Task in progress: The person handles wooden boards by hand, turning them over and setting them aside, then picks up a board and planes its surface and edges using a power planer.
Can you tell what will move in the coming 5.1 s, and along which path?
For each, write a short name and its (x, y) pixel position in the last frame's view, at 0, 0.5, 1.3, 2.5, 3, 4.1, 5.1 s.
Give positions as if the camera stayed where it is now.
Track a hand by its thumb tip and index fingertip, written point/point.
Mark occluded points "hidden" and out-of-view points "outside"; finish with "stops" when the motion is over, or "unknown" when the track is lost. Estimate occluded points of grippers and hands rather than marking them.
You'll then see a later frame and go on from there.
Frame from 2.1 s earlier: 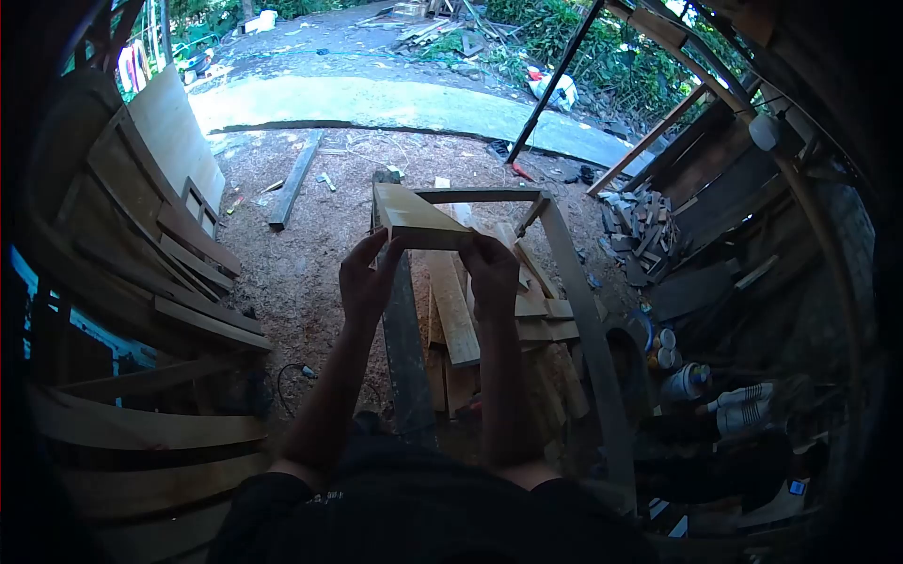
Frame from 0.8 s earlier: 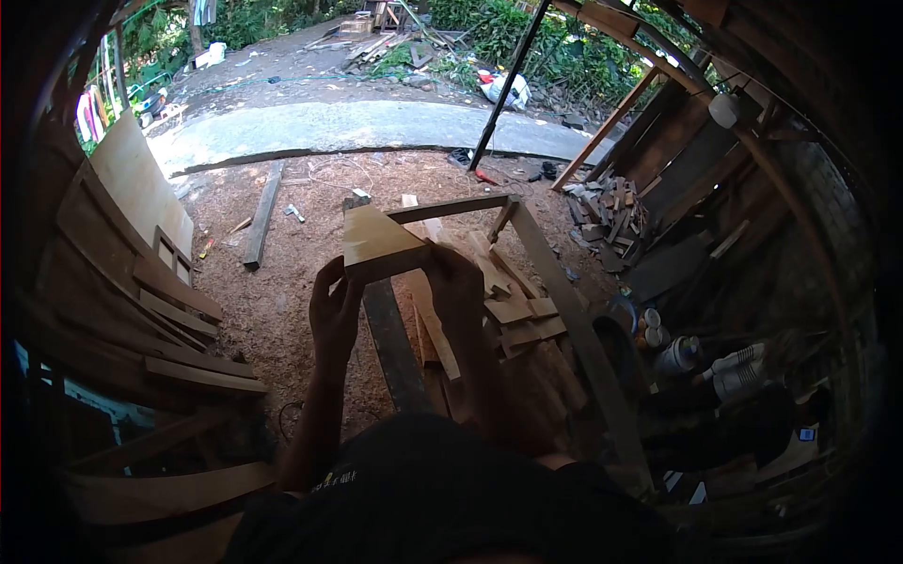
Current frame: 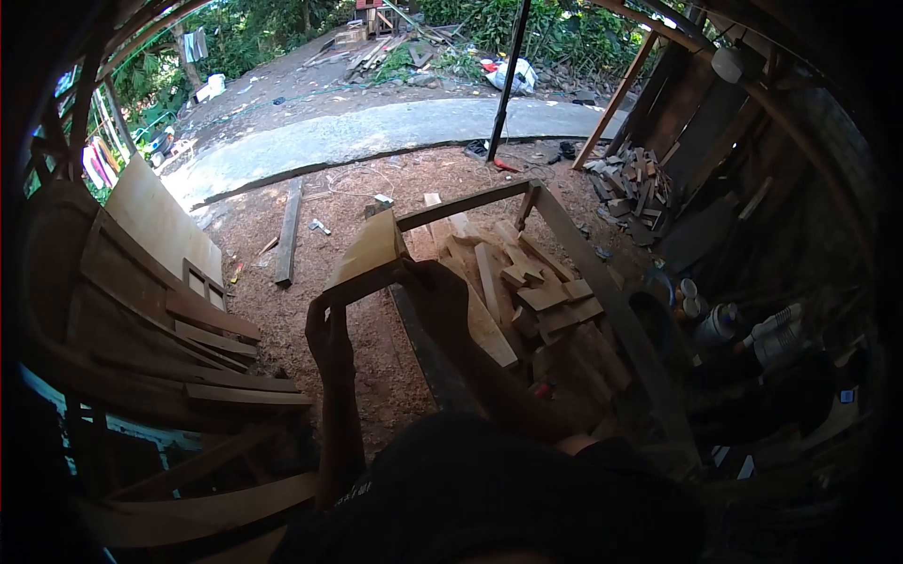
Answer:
long light wooden board: (368, 255) (364, 254) (396, 254) (409, 293) (416, 312) (435, 348) (435, 348)
red electric planer: (540, 391) (540, 391) (540, 391) (540, 391) (540, 391) (540, 391) (517, 411)
black power cord: hidden hidden hidden hidden (359, 455) (359, 455) (431, 502)
left hand: (335, 300)/(338, 294) (327, 297)/(332, 292) (377, 300)/(369, 287) (409, 362)/(395, 337) (437, 423)/(434, 401) (459, 436)/(440, 413) (437, 477)/(436, 469)
right hand: (396, 273)/(402, 263) (388, 270)/(392, 260) (441, 270)/(445, 267) (460, 352)/(457, 332) (480, 406)/(470, 391) (491, 410)/(490, 397) (528, 401)/(526, 403)

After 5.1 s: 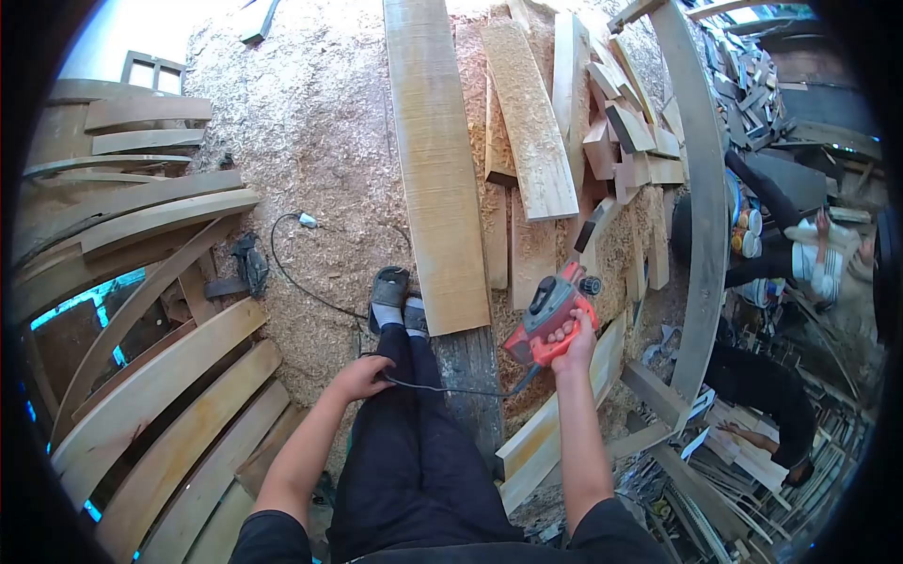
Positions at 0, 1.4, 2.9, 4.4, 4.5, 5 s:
red electric planer: (553, 316) (495, 335) (445, 57) outside outside (426, 80)
black power cord: (384, 376) (336, 411) (281, 234) (267, 91) (266, 102) (273, 246)
left hand: (391, 385)/(393, 367) (352, 386)/(340, 387) (255, 96)/(252, 82) outside outside (212, 121)/(207, 103)
right hand: (578, 310)/(573, 311) (511, 368)/(500, 379) (472, 39)/(460, 64) outside outside (463, 53)/(442, 77)

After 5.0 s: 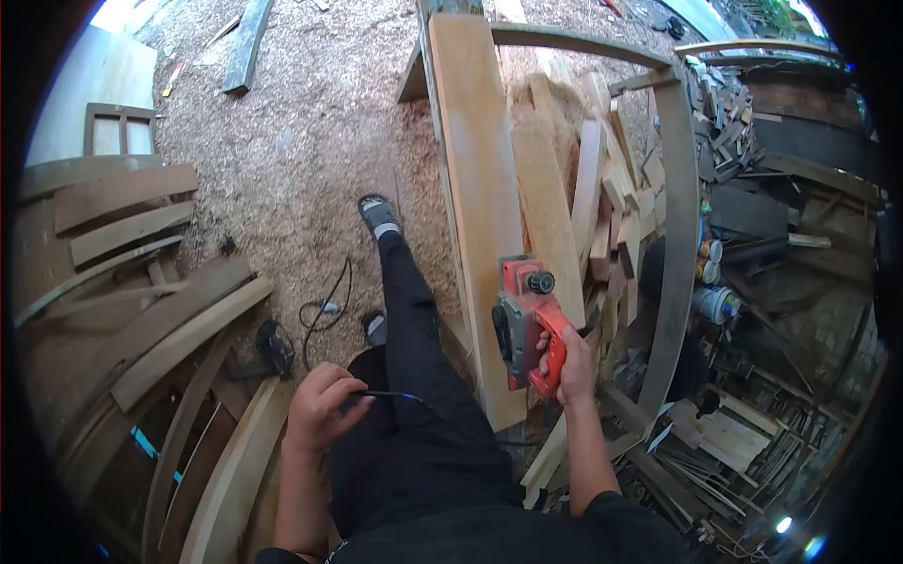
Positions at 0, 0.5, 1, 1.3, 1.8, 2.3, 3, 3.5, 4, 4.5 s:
red electric planer: (529, 324) (529, 449) (518, 473) (517, 471) (516, 459) (519, 433) (516, 360) (512, 308) (507, 225) (492, 134)
black power cord: (360, 395) (434, 491) (454, 523) (455, 523) (454, 514) (448, 488) (417, 419) (402, 378) (389, 298) (361, 226)
left hand: (368, 400)/(360, 390) (436, 494)/(435, 491) (453, 525)/(453, 524) (455, 524)/(455, 524) (455, 515)/(454, 514) (448, 491)/(447, 488) (418, 424)/(414, 418) (408, 380)/(402, 376) (396, 300)/(390, 294) (363, 228)/(359, 225)
right hand: (569, 326)/(546, 333) (554, 458)/(538, 458) (532, 483)/(523, 487) (530, 481)/(521, 485) (531, 469)/(521, 473) (536, 446)/(525, 453) (540, 378)/(527, 388) (543, 322)/(527, 336) (538, 238)/(524, 258) (526, 133)/(512, 158)

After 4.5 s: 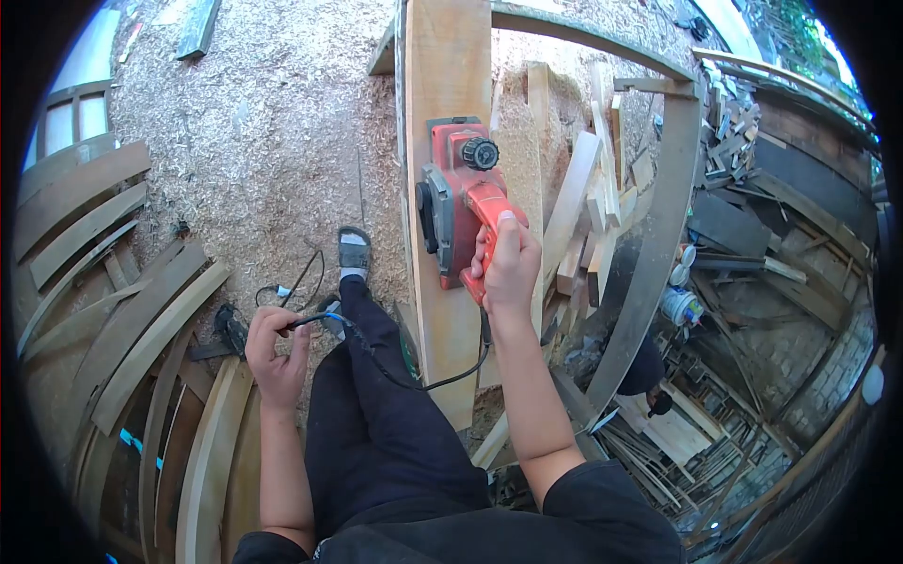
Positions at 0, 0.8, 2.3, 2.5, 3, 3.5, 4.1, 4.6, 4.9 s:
long light wooden board: (449, 204) (449, 204) (449, 204) (449, 204) (449, 204) (449, 204) (449, 204) (449, 204) (453, 363)
red electric planer: (463, 202) (467, 59) (499, 454) (501, 454) (500, 428) (515, 391) (514, 380) stops
black power cord: (301, 321) (278, 280) (329, 448) (345, 445) (353, 430) (381, 420) (338, 310) stops
left hand: (304, 323)/(298, 323) (269, 297)/(266, 302) (367, 506)/(359, 509) (386, 495)/(380, 493) (400, 479)/(395, 471) (422, 473)/(418, 459) (420, 457)/(413, 444) (444, 447)/(438, 432) (441, 444)/(438, 432)
right hand: (507, 210)/(483, 237) (519, 20)/(495, 51) (533, 458)/(519, 459) (532, 456)/(519, 458) (532, 425)/(521, 430) (544, 388)/(536, 390) (542, 378)/(533, 377) (471, 440)/(481, 424) (465, 438)/(480, 423)

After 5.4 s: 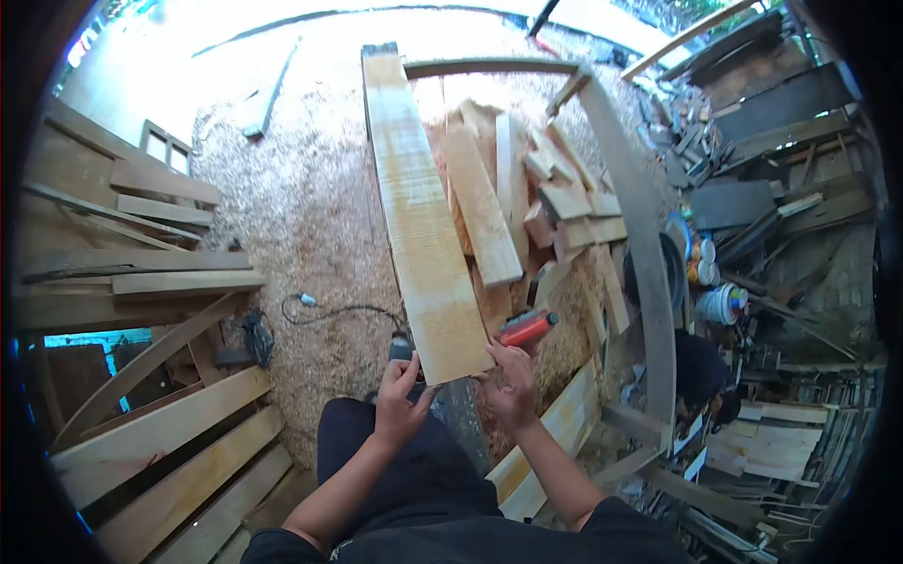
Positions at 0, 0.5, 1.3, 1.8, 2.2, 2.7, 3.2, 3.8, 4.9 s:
long light wooden board: (419, 219) (394, 134) (389, 83) (395, 80) (406, 83) (390, 78) (347, 79) (323, 84) (327, 89)
left hand: (436, 387)/(420, 348) (345, 318)/(323, 262) (254, 148)/(264, 136) (289, 139)/(289, 128) (313, 144)/(313, 128) (245, 142)/(267, 133) (174, 171)/(223, 163) (134, 210)/(189, 190) (162, 234)/(214, 216)
right hand: (479, 373)/(489, 346) (499, 296)/(521, 270) (500, 128)/(539, 112) (532, 130)/(555, 140) (566, 151)/(566, 151) (559, 149)/(547, 118) (432, 101)/(437, 97) (247, 125)/(282, 118) (312, 127)/(325, 112)

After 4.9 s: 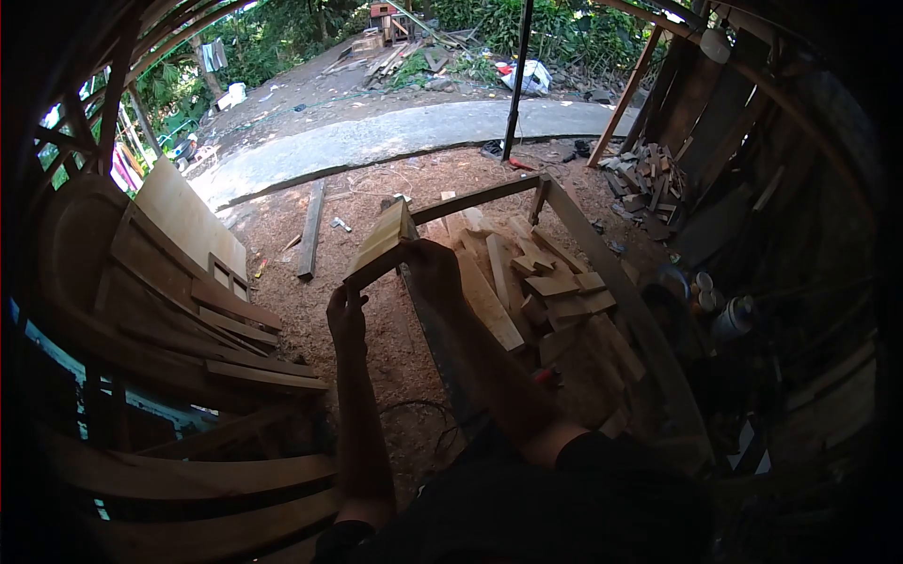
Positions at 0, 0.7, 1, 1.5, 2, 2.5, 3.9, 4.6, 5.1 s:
long light wooden board: (384, 240) (388, 240) (388, 239) (390, 236) (398, 240) (422, 258) (449, 348) stops
red electric planer: (545, 376) (545, 376) (545, 376) (545, 376) (545, 376) (545, 376) (545, 376) (516, 386) (490, 385)
black power cord: hidden hidden hidden hidden hidden hidden (420, 394) (467, 442) (428, 459)
left hand: (349, 279)/(356, 283) (358, 276)/(365, 280) (360, 271)/(366, 276) (364, 267)/(372, 273) (375, 273)/(378, 275) (421, 293)/(412, 290) (460, 416)/(448, 402) (474, 449)/(468, 445) (429, 465)/(431, 456)
right hand: (403, 248)/(402, 246) (413, 246)/(411, 241) (414, 240)/(413, 237) (419, 237)/(418, 232) (432, 245)/(431, 239) (473, 282)/(475, 274) (487, 403)/(487, 399) (536, 369)/(537, 372) (519, 383)/(514, 385)

